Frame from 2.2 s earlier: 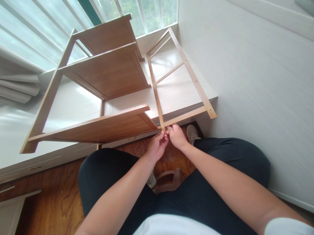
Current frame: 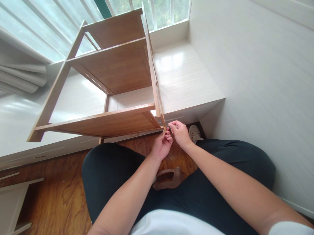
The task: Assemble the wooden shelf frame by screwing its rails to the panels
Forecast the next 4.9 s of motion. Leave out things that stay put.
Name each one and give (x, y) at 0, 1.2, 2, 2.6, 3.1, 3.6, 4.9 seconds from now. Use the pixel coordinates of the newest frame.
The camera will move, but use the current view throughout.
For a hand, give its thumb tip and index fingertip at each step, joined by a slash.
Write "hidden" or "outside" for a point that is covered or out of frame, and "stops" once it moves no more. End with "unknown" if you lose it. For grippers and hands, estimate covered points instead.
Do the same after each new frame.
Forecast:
wooden ladder-like side frame: (153, 70) (159, 70) (158, 66) (160, 68) (177, 66) (158, 75) (152, 75)
left hand: (165, 131)/(167, 128) (166, 130)/(163, 129) (166, 131)/(164, 129) (164, 130)/(163, 129) (165, 129)/(165, 130) (164, 130)/(163, 130) (153, 131)/(152, 132)

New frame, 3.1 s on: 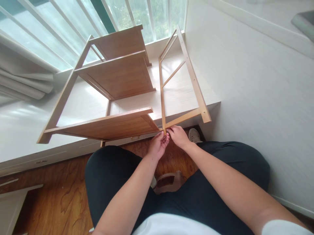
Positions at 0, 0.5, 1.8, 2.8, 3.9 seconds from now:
wooden ladder-like side frame: (174, 73) (157, 81) (152, 82) (160, 72) (154, 79)
left hand: (164, 131)/(165, 132) (164, 133)/(163, 132) (153, 134)/(152, 135) (170, 130)/(171, 133) (168, 130)/(170, 134)

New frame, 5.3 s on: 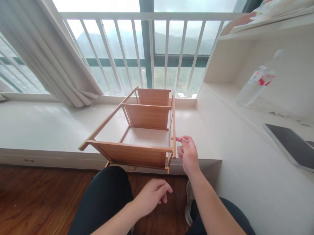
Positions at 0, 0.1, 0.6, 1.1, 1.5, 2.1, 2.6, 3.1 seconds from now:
small dark screw: hidden hidden (175, 139) (179, 141) (179, 141) (179, 143) stops
left hand: (173, 187)/(170, 196) (171, 191)/(172, 199) (177, 158)/(176, 144) (179, 155)/(178, 142) (181, 153)/(178, 142) (180, 154)/(178, 141) (180, 153)/(178, 140) (170, 146)/(168, 148)
right hand: (182, 137)/(182, 141) (180, 138)/(179, 142) (178, 139)/(175, 142) (185, 146)/(181, 146) (183, 144)/(178, 146) (183, 145)/(179, 148) (181, 147)/(178, 149) (180, 144)/(177, 145)

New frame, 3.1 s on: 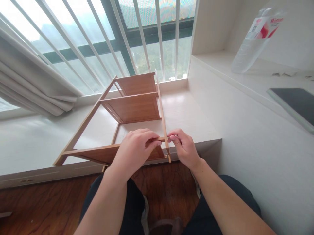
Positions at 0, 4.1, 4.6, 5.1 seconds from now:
left hand: (159, 141)/(158, 144) (152, 186)/(148, 201) (163, 178)/(157, 190) (166, 176)/(159, 188)
right hand: (171, 136)/(168, 138) (197, 201)/(211, 202) (185, 157)/(191, 165) (178, 153)/(183, 159)

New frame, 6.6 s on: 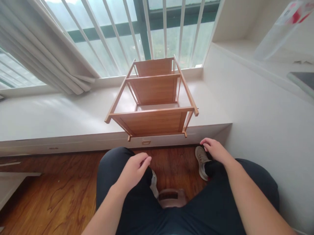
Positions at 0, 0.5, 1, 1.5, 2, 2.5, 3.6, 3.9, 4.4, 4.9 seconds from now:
metal hex key: hidden hidden (208, 112) (209, 109) (203, 105) stops
left hand: (150, 157)/(146, 168) (115, 165)/(115, 162) (107, 153)/(103, 157) (110, 150)/(106, 156) (110, 150)/(104, 155) (110, 149)/(103, 155) (111, 149)/(105, 155) stops
right hand: (204, 145)/(200, 146) (214, 122)/(211, 124) (204, 111)/(205, 112) (213, 106)/(213, 109) (209, 105)/(212, 107) (207, 105)/(210, 107) (209, 101)/(209, 109) (209, 100)/(207, 109) (207, 105)/(204, 109) (206, 104)/(204, 111)

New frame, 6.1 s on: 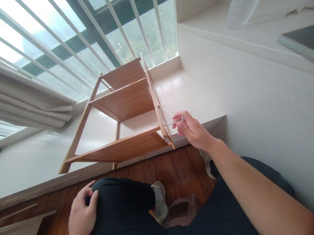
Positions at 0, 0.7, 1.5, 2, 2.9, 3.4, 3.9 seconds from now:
right hand: (176, 124)/(173, 121) (177, 124)/(178, 120) (178, 117)/(182, 133) (178, 119)/(178, 120) (180, 120)/(180, 123) (180, 122)/(177, 122) (179, 122)/(178, 125)

